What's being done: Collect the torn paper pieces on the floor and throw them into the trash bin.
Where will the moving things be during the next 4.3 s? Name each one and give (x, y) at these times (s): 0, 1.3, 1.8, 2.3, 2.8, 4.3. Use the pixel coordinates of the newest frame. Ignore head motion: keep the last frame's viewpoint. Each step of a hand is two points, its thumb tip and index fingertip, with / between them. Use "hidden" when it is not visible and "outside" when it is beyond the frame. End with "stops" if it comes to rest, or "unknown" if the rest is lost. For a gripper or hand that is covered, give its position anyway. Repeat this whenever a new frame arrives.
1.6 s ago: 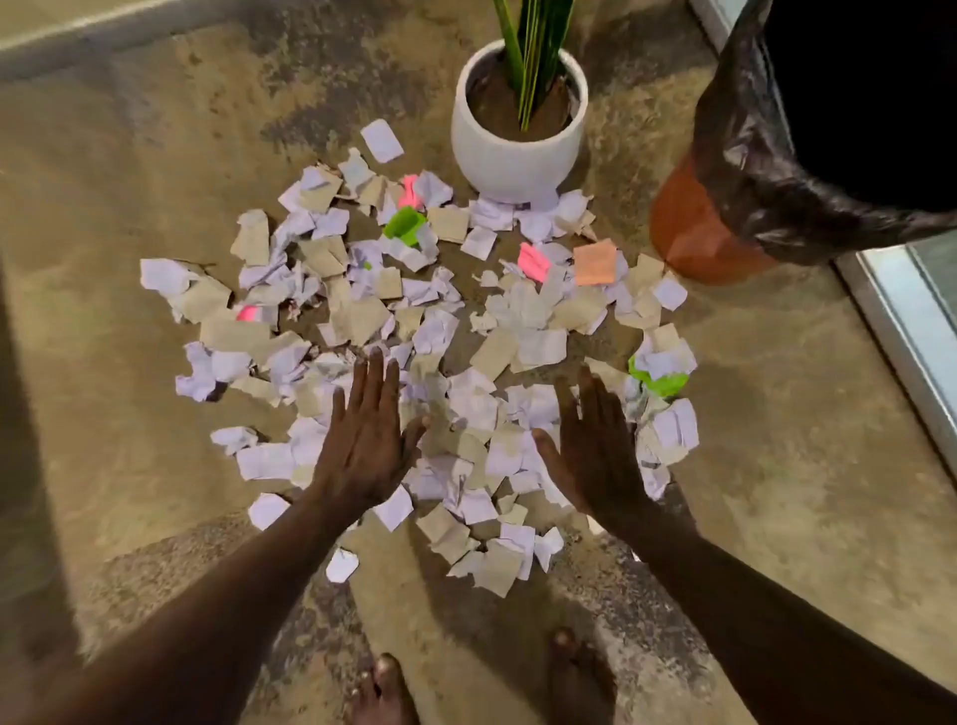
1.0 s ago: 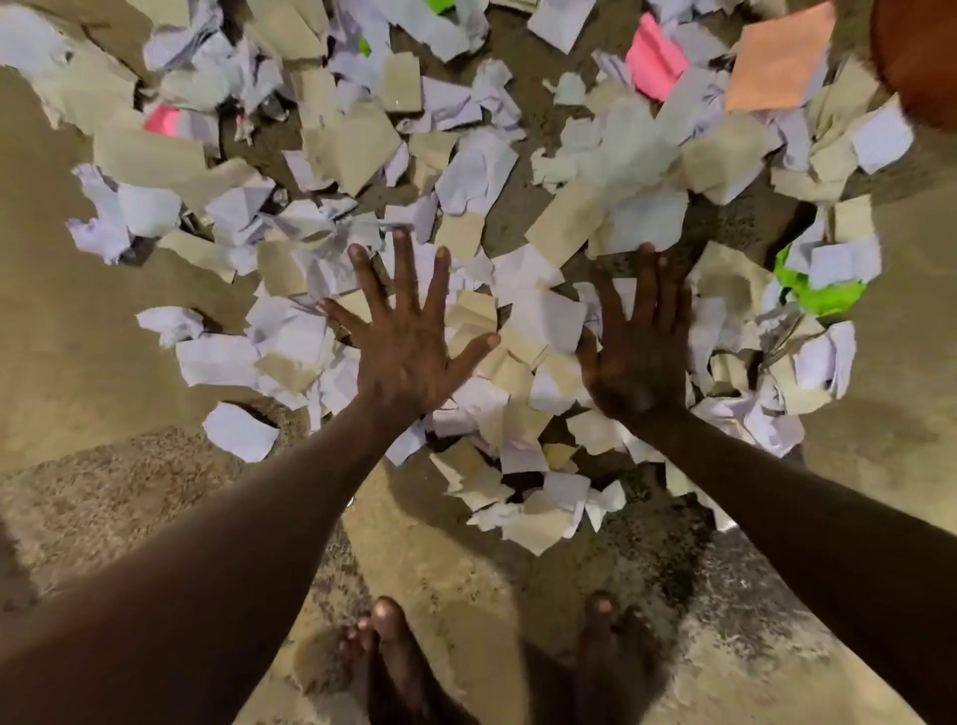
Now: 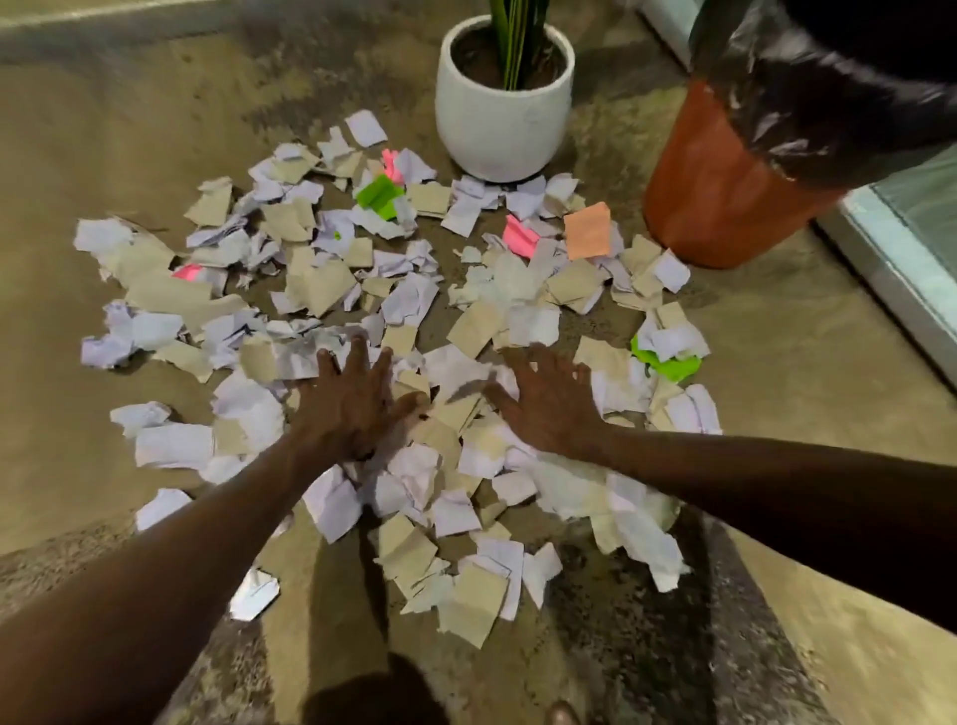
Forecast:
bunch of torn paper pieces: (453, 401) (499, 392) (533, 306) (802, 14) outside hidden
bunch of torn paper pieces: (628, 478) (628, 478) (628, 478) (628, 478) (628, 478) (547, 420)
left hand: (423, 393)/(391, 347) (428, 399)/(445, 385) (435, 285)/(429, 277) (684, 61)/(687, 56) outside (525, 480)/(538, 401)
right hand: (488, 382)/(510, 353) (549, 413)/(552, 384) (592, 325)/(596, 305) (782, 81)/(796, 73) outside (609, 513)/(586, 416)

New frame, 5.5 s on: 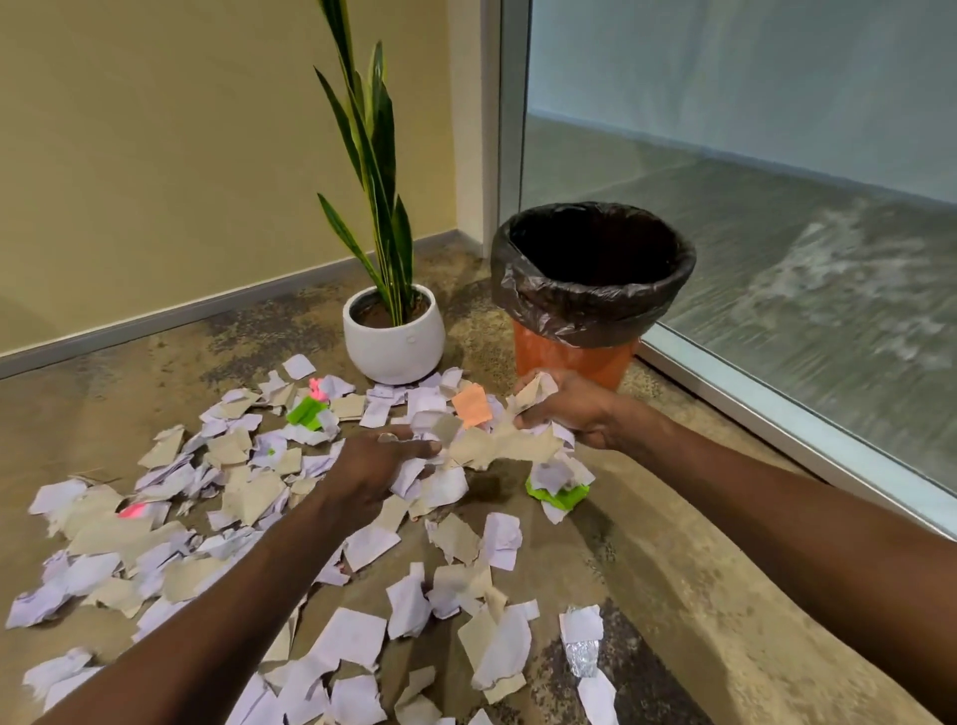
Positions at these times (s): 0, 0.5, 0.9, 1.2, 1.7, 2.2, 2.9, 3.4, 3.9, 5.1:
bunch of torn paper pieces: (478, 441) (565, 266) (573, 266) hidden hidden hidden hidden hidden hidden hidden
bunch of torn paper pieces: (471, 561) (471, 561) (471, 561) (471, 561) (471, 561) (464, 555) (445, 586) (462, 583) (457, 504) hidden
left hand: (440, 450)/(437, 443) (546, 255)/(542, 244) (575, 196)/(573, 199) (527, 196)/(531, 204) (448, 431)/(447, 442) (445, 567)/(412, 525) (449, 637)/(441, 540) (436, 596)/(446, 584) (426, 513)/(418, 537) (544, 211)/(547, 218)
right hand: (519, 431)/(515, 403) (583, 263)/(595, 235) (624, 218)/(607, 218) (609, 212)/(605, 226) (535, 424)/(538, 432) (481, 560)/(480, 489) (489, 648)/(439, 551) (476, 605)/(468, 566) (487, 508)/(486, 490) (584, 228)/(586, 225)

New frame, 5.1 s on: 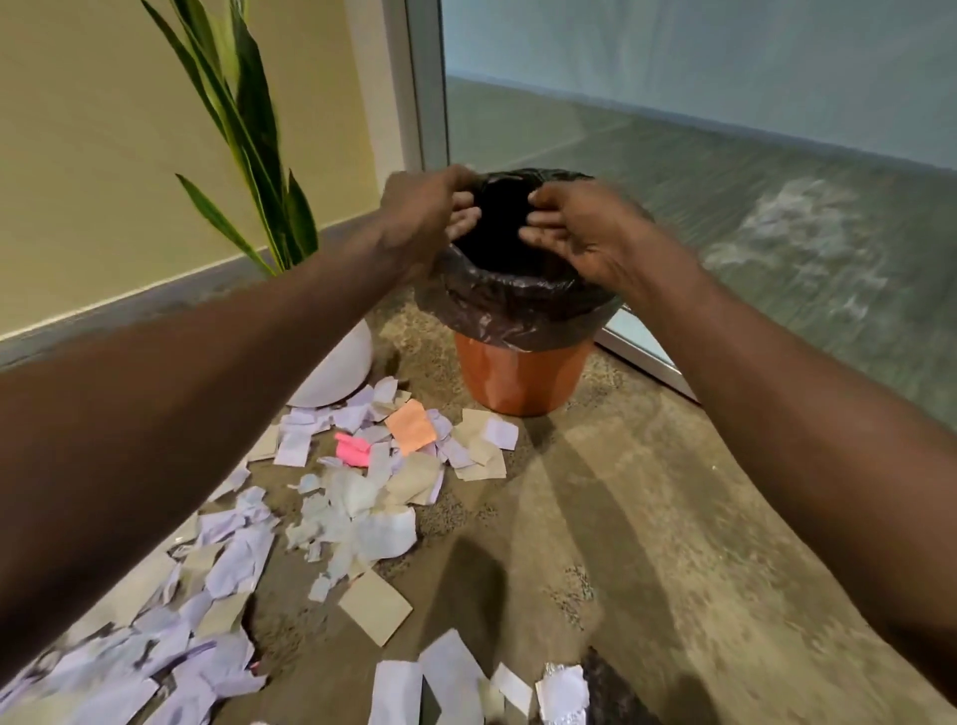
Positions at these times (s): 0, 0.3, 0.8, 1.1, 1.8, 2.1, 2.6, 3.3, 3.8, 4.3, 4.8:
bunch of torn paper pieces: (449, 688) (449, 688) (458, 692) (451, 693) (414, 721) (403, 719) outside outside (339, 662) (375, 485) (467, 215)
left hand: (470, 180)/(474, 191) (395, 367)/(409, 373) outside outside/(451, 717) outside outside outside outside outside/(317, 702) (365, 543)/(362, 519) (455, 267)/(455, 252)
right hand: (524, 201)/(526, 197) (447, 439)/(449, 431) outside/(505, 637) outside/(511, 703) outside outside/(458, 670) outside/(347, 637) outside/(287, 718) (347, 689)/(355, 673) (390, 547)/(379, 516) (456, 285)/(462, 248)

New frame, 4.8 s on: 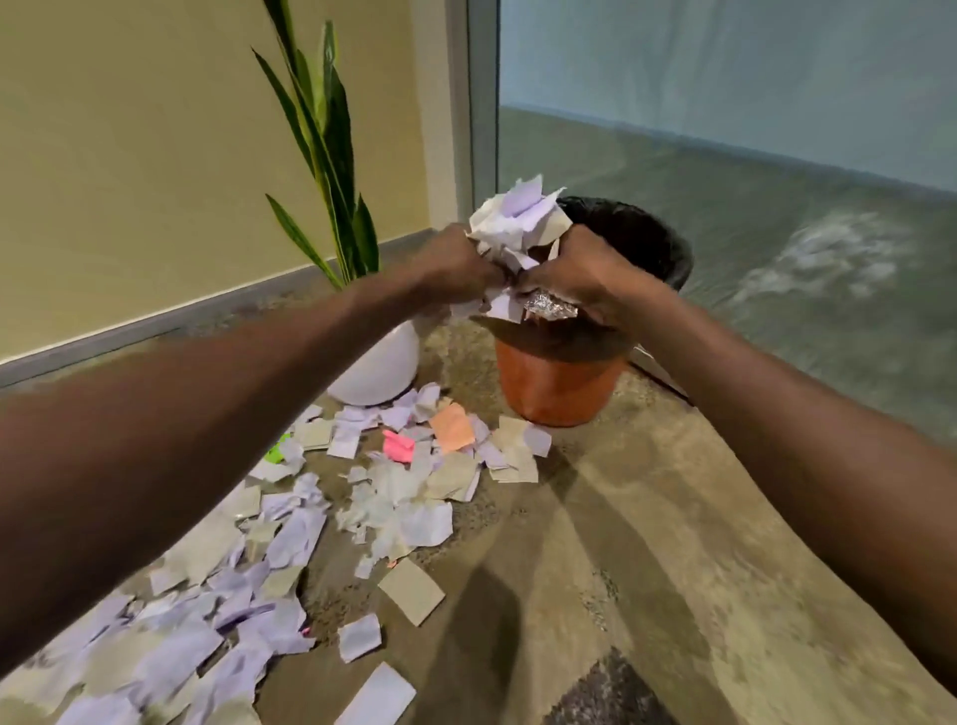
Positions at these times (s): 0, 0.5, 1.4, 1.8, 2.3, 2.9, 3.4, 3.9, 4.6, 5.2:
bunch of torn paper pieces: (517, 239) (561, 287) hidden hidden hidden hidden hidden hidden hidden hidden
bunch of torn paper pieces: outside outside outside outside (208, 707) outside (248, 708) (281, 591) (495, 256) (543, 269)
left hand: (507, 284)/(507, 271) (567, 212)/(576, 231) (309, 559)/(301, 574) outside (217, 718)/(188, 674) outside/(231, 715) outside/(239, 707) (236, 585)/(245, 572) (442, 243)/(441, 247) (583, 195)/(585, 234)
right hand: (507, 299)/(513, 268) (579, 247)/(568, 241) (426, 562)/(423, 518) (396, 572)/(433, 503) (281, 700)/(293, 584) outside/(246, 672) (314, 685)/(314, 665) (368, 560)/(371, 542) (524, 288)/(534, 275) (590, 257)/(593, 264)

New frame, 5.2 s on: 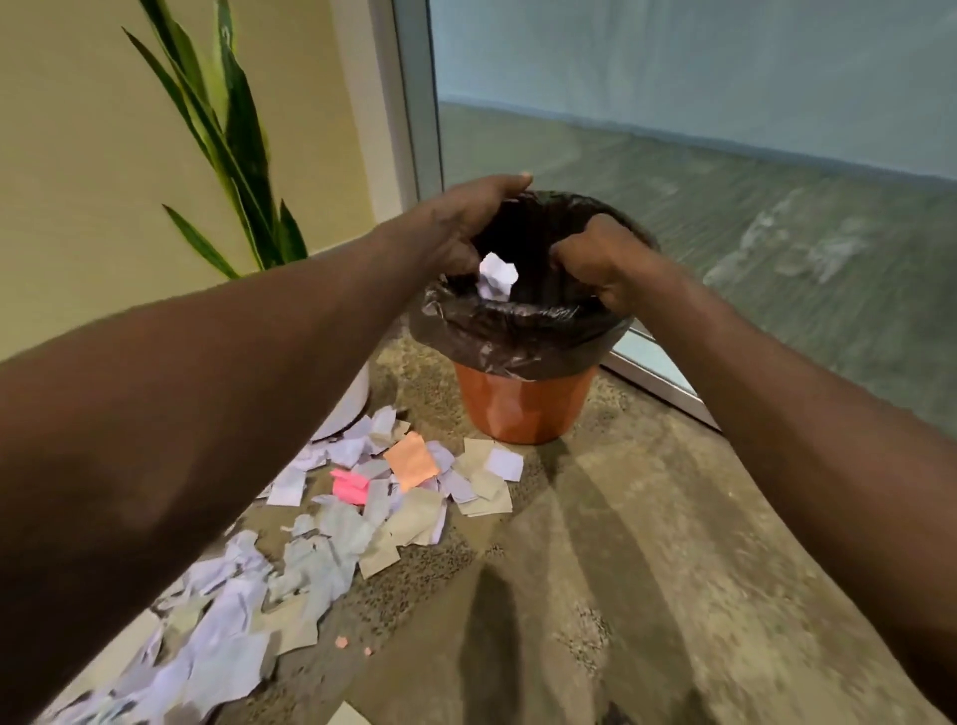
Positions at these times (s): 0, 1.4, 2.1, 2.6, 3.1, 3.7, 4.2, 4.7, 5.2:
bunch of torn paper pieces: (224, 635) (224, 635) (224, 635) (212, 693) outside outside outside (225, 639) (271, 452)
left hand: (535, 188)/(542, 233) outside outside outside outside outside outside outside (191, 544)/(157, 512)
right hand: (549, 259)/(553, 266) outside outside (302, 643)/(313, 571) outside/(186, 704) outside outside (287, 644)/(297, 618) (370, 482)/(352, 472)

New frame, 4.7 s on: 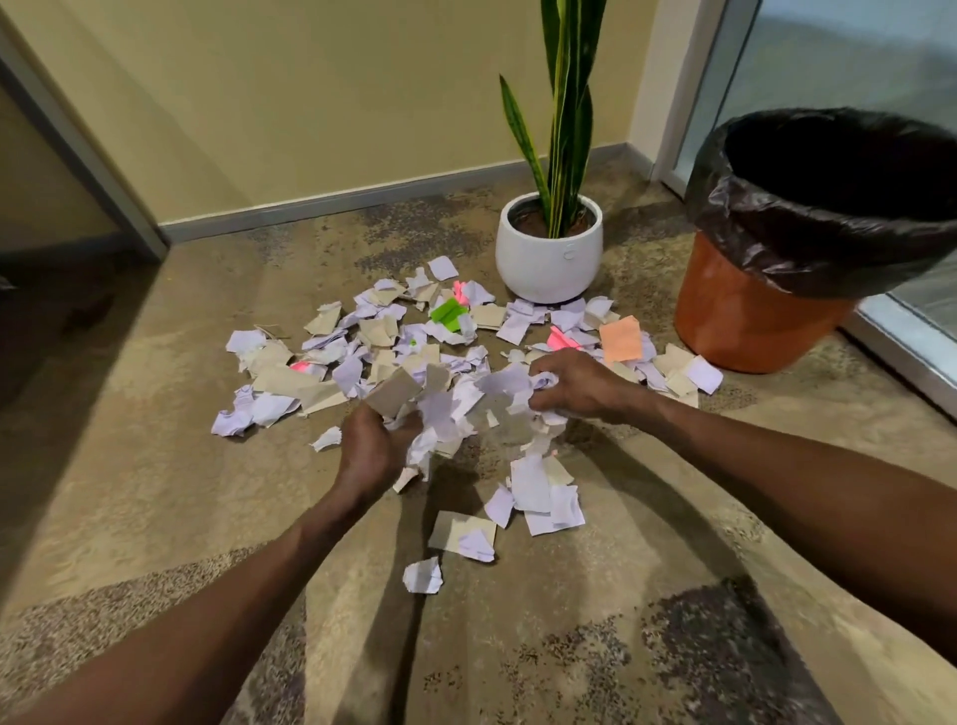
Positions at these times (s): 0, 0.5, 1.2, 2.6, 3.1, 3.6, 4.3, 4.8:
bunch of torn paper pieces: (464, 404) (548, 282) (873, 54) hidden hidden hidden hidden hidden
bunch of torn paper pieces: (535, 493) (535, 493) (535, 493) (535, 493) (503, 463) (509, 460) (510, 434) (509, 454)
orange paper piece: (621, 339) (621, 339) (621, 339) (621, 339) (621, 339) (621, 339) (529, 329) (517, 343)
left hand: (416, 409)/(408, 398) (523, 302)/(501, 278) (871, 41)/(851, 21) (520, 463)/(507, 439) (454, 499)/(412, 452) (476, 470)/(399, 431) (482, 418)/(439, 379) (519, 506)/(503, 449)
right hand: (531, 405)/(536, 396) (639, 311)/(629, 298) (877, 86)/(899, 82) (587, 545)/(600, 466) (510, 468)/(528, 409) (640, 383)/(677, 359) (514, 384)/(524, 357) (553, 496)/(512, 445)

